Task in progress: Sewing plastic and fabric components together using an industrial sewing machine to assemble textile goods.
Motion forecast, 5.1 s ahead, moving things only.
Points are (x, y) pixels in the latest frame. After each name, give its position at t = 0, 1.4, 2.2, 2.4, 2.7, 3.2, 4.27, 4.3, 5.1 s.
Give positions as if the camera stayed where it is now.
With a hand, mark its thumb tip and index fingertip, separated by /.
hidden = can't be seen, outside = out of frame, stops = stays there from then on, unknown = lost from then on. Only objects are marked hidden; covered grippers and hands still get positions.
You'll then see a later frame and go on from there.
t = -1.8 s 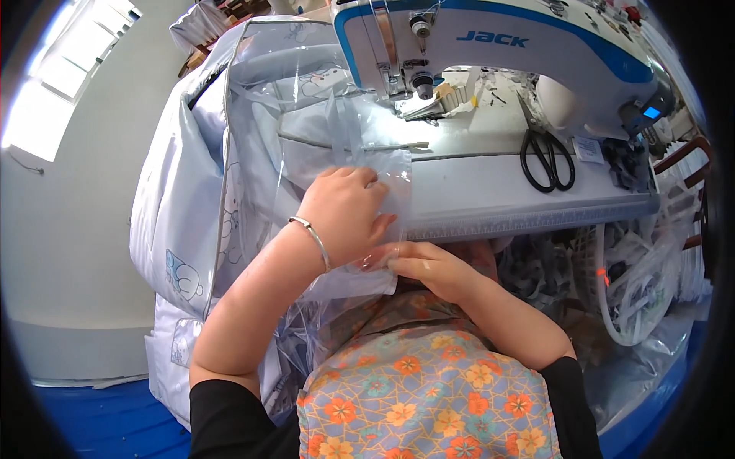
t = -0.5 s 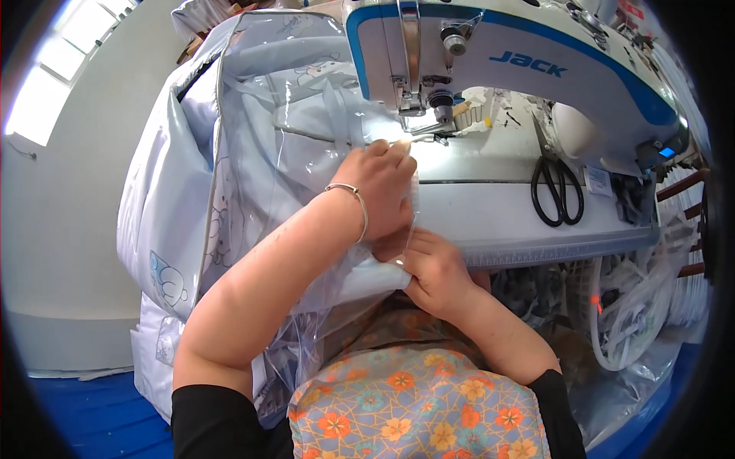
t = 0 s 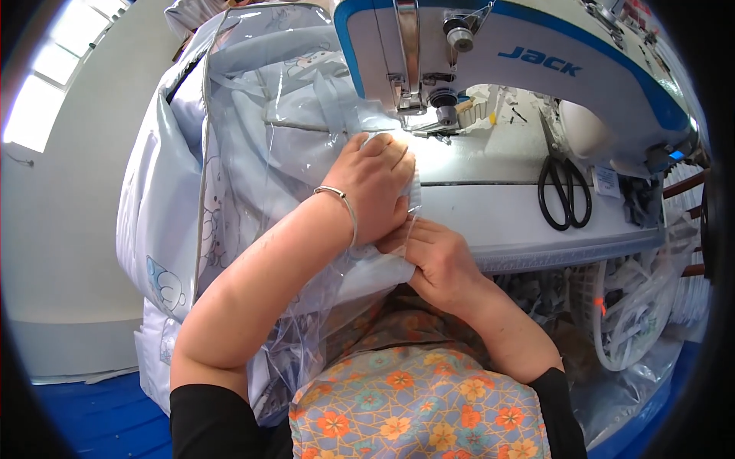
pale blue cartoon-print fabric cover with clear plastic panel: (270, 172) (267, 205) (260, 234) (259, 229) (264, 232) (252, 234) (254, 195) (255, 193) (262, 181)
left hand: (399, 195)/(409, 155) (249, 225)/(231, 197) (405, 275)/(379, 230) (390, 273)/(377, 257) (366, 353)/(363, 291) (310, 327)/(290, 287) (390, 243)/(392, 227) (388, 243)/(391, 227) (401, 221)/(411, 174)
right hand: (405, 256)/(388, 249) (335, 323)/(325, 302) (366, 340)/(360, 340) (390, 331)/(378, 311) (382, 290)/(376, 245) (399, 274)/(358, 265) (368, 309)/(348, 295) (365, 310)/(344, 298) (409, 285)/(381, 271)

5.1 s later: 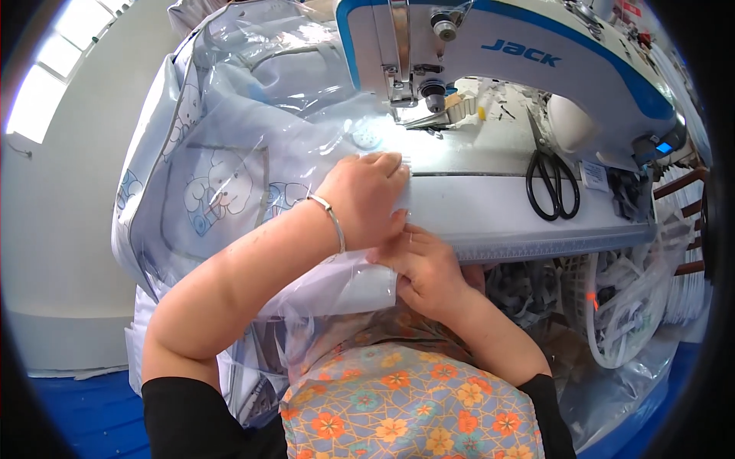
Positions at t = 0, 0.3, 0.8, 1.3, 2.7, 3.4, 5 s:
pale blue cartoon-print fabric cover with clear plastic panel: (262, 166) (264, 153) (264, 153) (259, 154) (296, 177) (303, 171) (239, 171)
short grey fabric strap: hidden hidden hidden hidden hidden (594, 255) (321, 182)
left hand: (394, 210)/(404, 166) (385, 189)/(398, 155) (383, 199)/(396, 158) (354, 194)/(363, 154) (360, 221)/(361, 217) (353, 219)/(355, 218) (377, 186)/(380, 187)
right hand: (402, 272)/(374, 256) (407, 235)/(385, 220) (413, 234)/(390, 219) (427, 212)/(399, 193) (491, 281)/(487, 273) (592, 256)/(595, 251) (388, 210)/(381, 171)

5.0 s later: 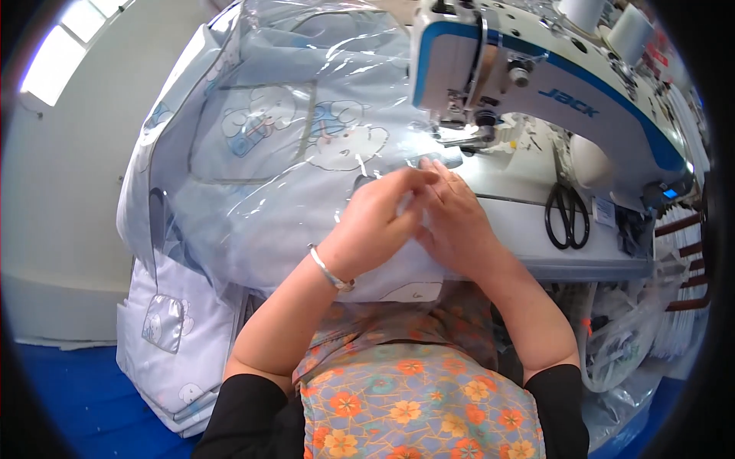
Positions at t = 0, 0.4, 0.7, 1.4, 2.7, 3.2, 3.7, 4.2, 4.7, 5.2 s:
pale blue cartoon-print fabric cover with clear plastic panel: (281, 161) (291, 156) (293, 156) (292, 163) (299, 193) (291, 188) (284, 181) (280, 149) (287, 126) (285, 114)
short grey fabric strap: (365, 184) (352, 179) (350, 180) (351, 176) (347, 135) (327, 106) (312, 89) (311, 59) (325, 46) (321, 40)
left hand: (417, 195)/(419, 197) (427, 168)/(428, 159) (425, 178)/(429, 166) (421, 187)/(430, 161) (433, 236)/(440, 205) (420, 300)/(435, 261) (411, 256)/(431, 232) (398, 203)/(419, 185) (396, 183)/(419, 166) (274, 180)/(292, 145)
right hand: (417, 218)/(417, 180) (393, 213)/(388, 191) (409, 242)/(398, 219) (438, 279)/(418, 257) (442, 299)/(433, 290) (437, 300)/(427, 279) (428, 284)/(420, 257) (423, 251)/(416, 217) (449, 199)/(433, 176) (450, 196)/(441, 180)

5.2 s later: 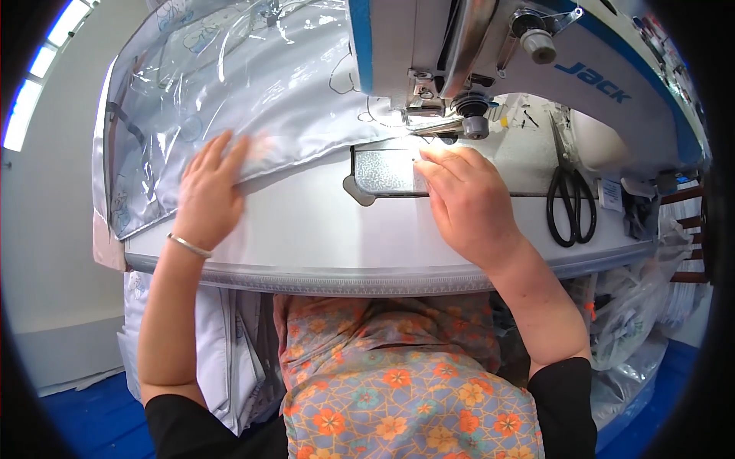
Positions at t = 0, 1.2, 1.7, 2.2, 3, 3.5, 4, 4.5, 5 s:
pale blue cartoon-print fabric cover with clear plastic panel: (235, 103) (239, 198) (242, 211) (244, 228) (222, 212) (242, 270) (243, 228) (241, 201) (239, 179)
left hand: (232, 180)/(247, 138) (390, 134)/(385, 128) (380, 104)/(370, 107) (383, 181)/(384, 157) (381, 196)/(388, 193) (302, 236)/(310, 209) (385, 226)/(389, 168) (396, 228)/(403, 164) (394, 208)/(402, 164)
right hand: (436, 183)/(424, 165) (402, 313)/(384, 297) (427, 290)/(403, 278) (387, 366)/(369, 352) (340, 345)/(320, 332) (401, 414)/(380, 412) (396, 376)/(374, 372) (387, 337)/(364, 332) (387, 321)/(363, 312)

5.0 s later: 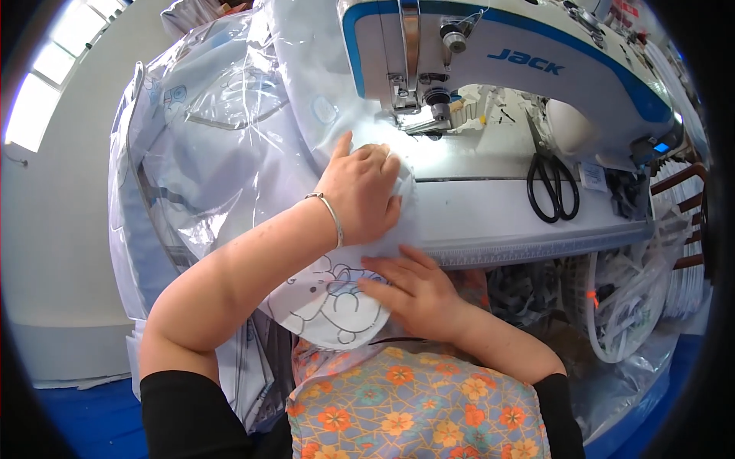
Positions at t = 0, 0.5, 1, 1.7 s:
pale blue cartoon-print fabric cover with clear plastic panel: (258, 172) (260, 164) (257, 150) (243, 141)
left hand: (389, 199)/(396, 162) (377, 182)/(393, 157) (386, 183)/(391, 156) (368, 182)/(376, 162)
right hand: (386, 301)/(363, 288) (394, 307)/(381, 294) (407, 286)/(394, 272) (413, 204)/(400, 193)

